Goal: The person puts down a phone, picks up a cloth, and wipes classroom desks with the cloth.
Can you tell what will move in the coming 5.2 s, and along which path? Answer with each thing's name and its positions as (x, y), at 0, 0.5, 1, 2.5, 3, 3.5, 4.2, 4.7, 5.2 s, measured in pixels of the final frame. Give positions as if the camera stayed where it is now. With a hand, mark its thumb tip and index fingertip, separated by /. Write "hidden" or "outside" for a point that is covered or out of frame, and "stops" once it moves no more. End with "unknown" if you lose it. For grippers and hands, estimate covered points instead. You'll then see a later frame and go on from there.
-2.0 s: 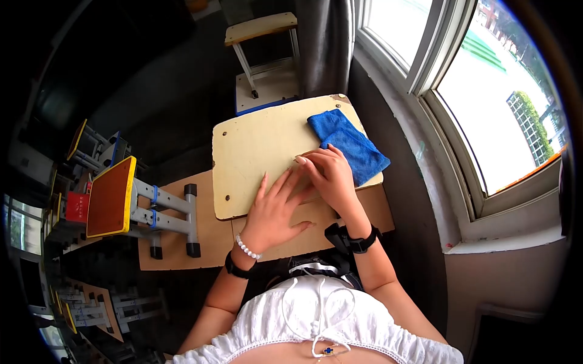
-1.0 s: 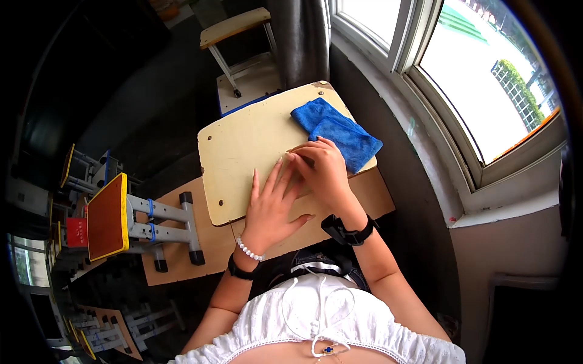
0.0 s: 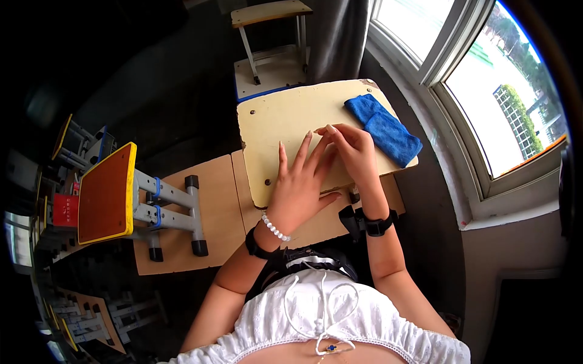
left hand: (338, 195)/(331, 149) (337, 195)/(334, 150) (340, 197)/(336, 154) (321, 182)/(325, 171) stops
right hand: (329, 128)/(321, 131) (331, 131)/(326, 129) (330, 130)/(323, 129) (318, 153)/(324, 150) (318, 154)/(323, 154) (317, 152)/(329, 155) (320, 159)/(323, 156) stops

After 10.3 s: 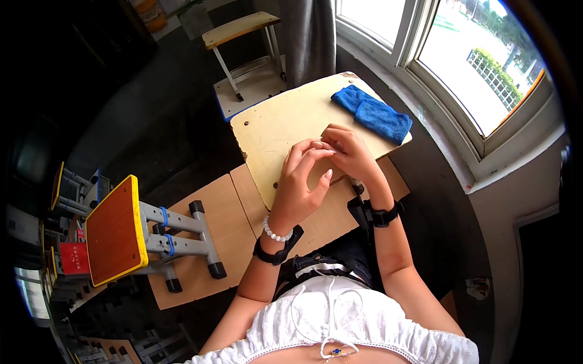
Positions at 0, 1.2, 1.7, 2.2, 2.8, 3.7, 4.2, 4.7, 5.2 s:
blue cloth: (372, 114) (355, 118) (303, 155) (382, 127) (292, 151) (308, 113) (375, 117) (334, 175) (342, 169)
left hand: (326, 172)/(329, 152) (321, 169)/(321, 149) (311, 161)/(308, 149) (317, 165)/(314, 152) (280, 173)/(272, 155) (266, 174)/(252, 146) (269, 176)/(260, 149) (272, 175)/(262, 151) (276, 176)/(266, 155)
right hand: (324, 151)/(324, 145) (352, 132)/(345, 118) (307, 193)/(292, 178) (379, 136)/(374, 130) (286, 182)/(278, 170) (287, 145)/(294, 113) (361, 135)/(366, 114) (325, 200)/(321, 179) (337, 192)/(332, 168)

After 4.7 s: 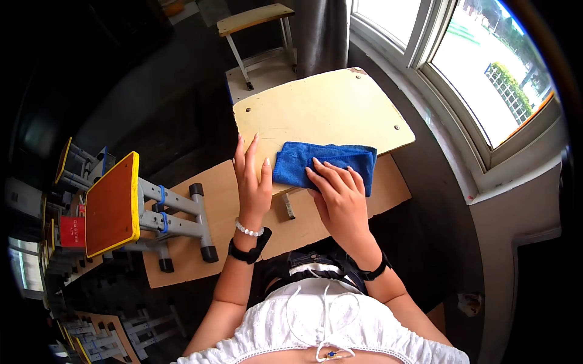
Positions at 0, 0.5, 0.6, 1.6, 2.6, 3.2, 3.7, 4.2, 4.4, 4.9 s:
blue cloth: (325, 166) (336, 160) (344, 158) (359, 153) (356, 151) (357, 150) (358, 149) (371, 144) (379, 149) (336, 223)
left hand: (266, 161)/(258, 137) (269, 162)/(262, 141) (269, 164)/(262, 142) outside outside/(284, 359) outside (408, 346)/(381, 347) (446, 322)/(447, 311) (390, 267)/(404, 262) (286, 240)/(283, 237)
right hand: (316, 191)/(313, 169) (330, 184)/(326, 159) (338, 179)/(334, 156) (357, 170)/(354, 152) (354, 167)/(353, 151) (354, 165)/(354, 149) (357, 162)/(355, 148) (373, 158)/(372, 145) (383, 166)/(380, 151) (336, 233)/(333, 225)

